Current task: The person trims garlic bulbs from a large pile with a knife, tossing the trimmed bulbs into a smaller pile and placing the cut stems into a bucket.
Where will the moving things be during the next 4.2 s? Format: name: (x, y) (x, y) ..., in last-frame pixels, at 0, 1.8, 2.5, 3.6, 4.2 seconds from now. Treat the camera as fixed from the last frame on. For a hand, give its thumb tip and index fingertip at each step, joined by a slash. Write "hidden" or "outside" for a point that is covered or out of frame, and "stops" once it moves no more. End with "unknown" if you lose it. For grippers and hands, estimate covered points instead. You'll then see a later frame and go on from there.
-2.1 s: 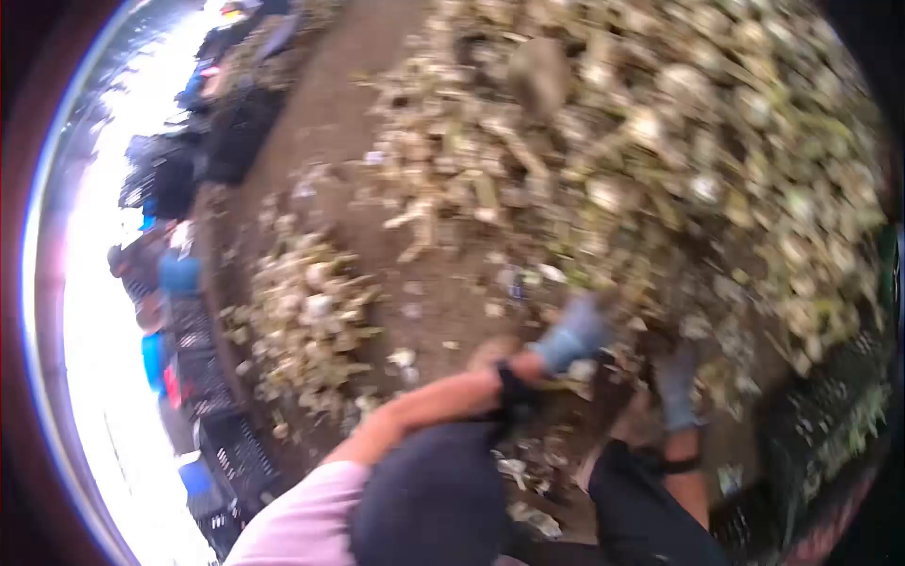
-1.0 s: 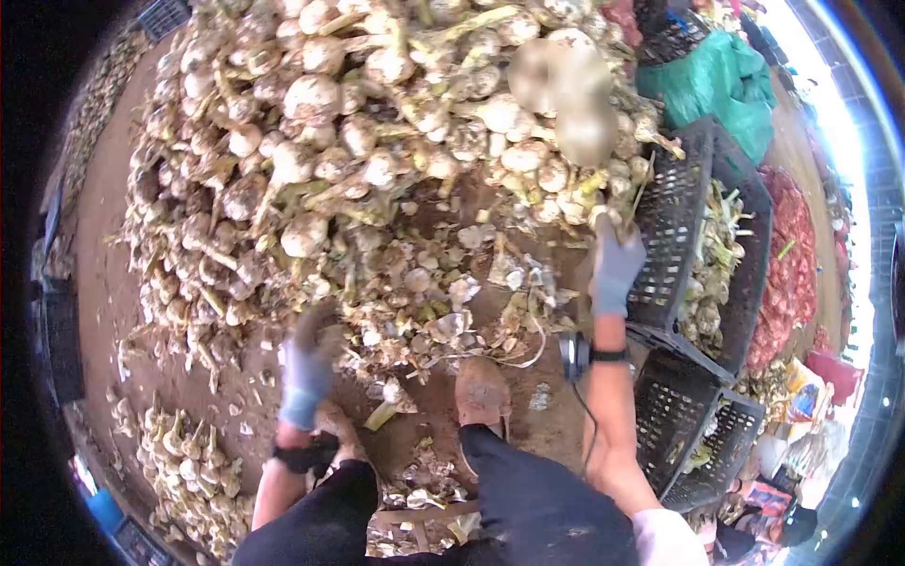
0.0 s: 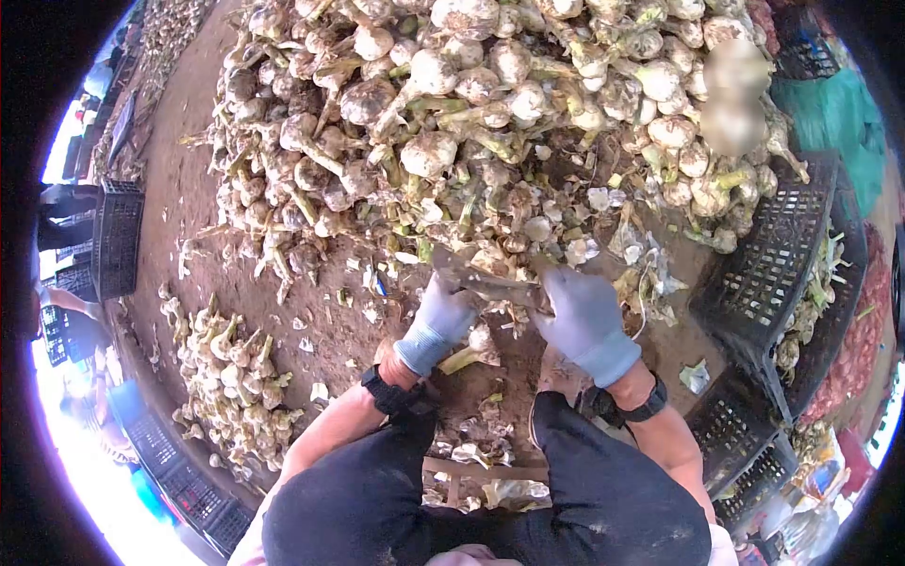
knife: (489, 284) (708, 251) (491, 324) (518, 296) (466, 329)
garlic bulb: (488, 266) (243, 267) hidden hidden hidden
large garlic bulb: hidden (721, 236) (464, 249) (518, 286) (488, 297)
left hand: (466, 296)/(470, 244) (243, 282)/(238, 279) (477, 306)/(481, 291) (504, 306)/(521, 285) (468, 337)/(475, 310)
right hand: (531, 306)/(541, 260) (694, 241)/(699, 233) (505, 347)/(502, 320) (555, 303)/(554, 275) (542, 320)/(542, 295)

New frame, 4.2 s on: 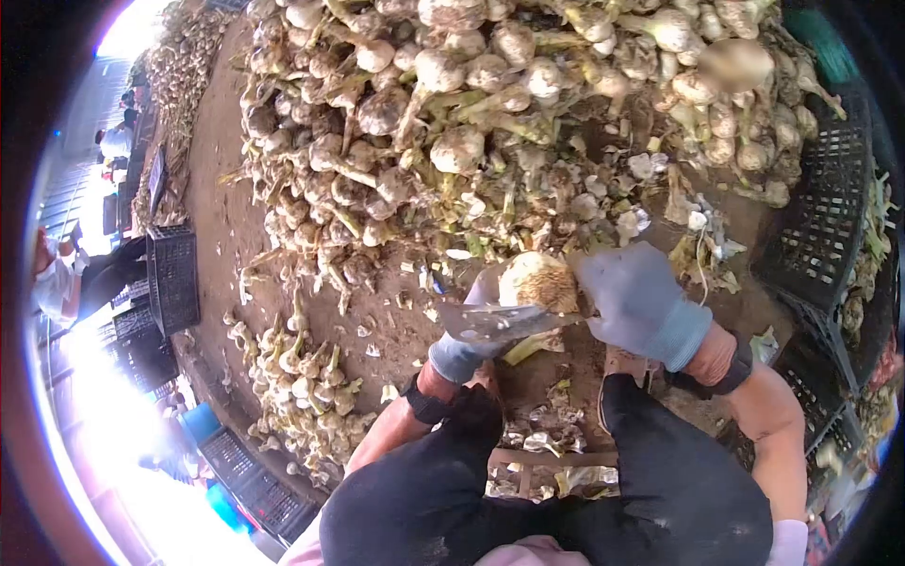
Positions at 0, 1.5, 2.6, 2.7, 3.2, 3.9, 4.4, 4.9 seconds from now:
knife: (515, 320) (766, 166) (721, 106) (719, 103) (694, 165) (517, 298) (638, 257) (582, 259)
garlic bulb with stem: hidden hidden (723, 118) (722, 118) (626, 209) (537, 275) (542, 283) (508, 261)
left hand: (522, 328)/(525, 299) (263, 338)/(240, 339) (499, 283)/(504, 273) (506, 287)/(512, 277) (555, 269)/(552, 210) (535, 302)/(548, 279) (545, 287)/(546, 267) (531, 260)/(536, 255)
right hand: (592, 302)/(589, 276) (745, 157)/(757, 150) (714, 139)/(741, 117) (709, 131)/(740, 110) (651, 215)/(655, 214) (574, 296)/(570, 265) (624, 260)/(629, 242) (562, 279)/(578, 265)

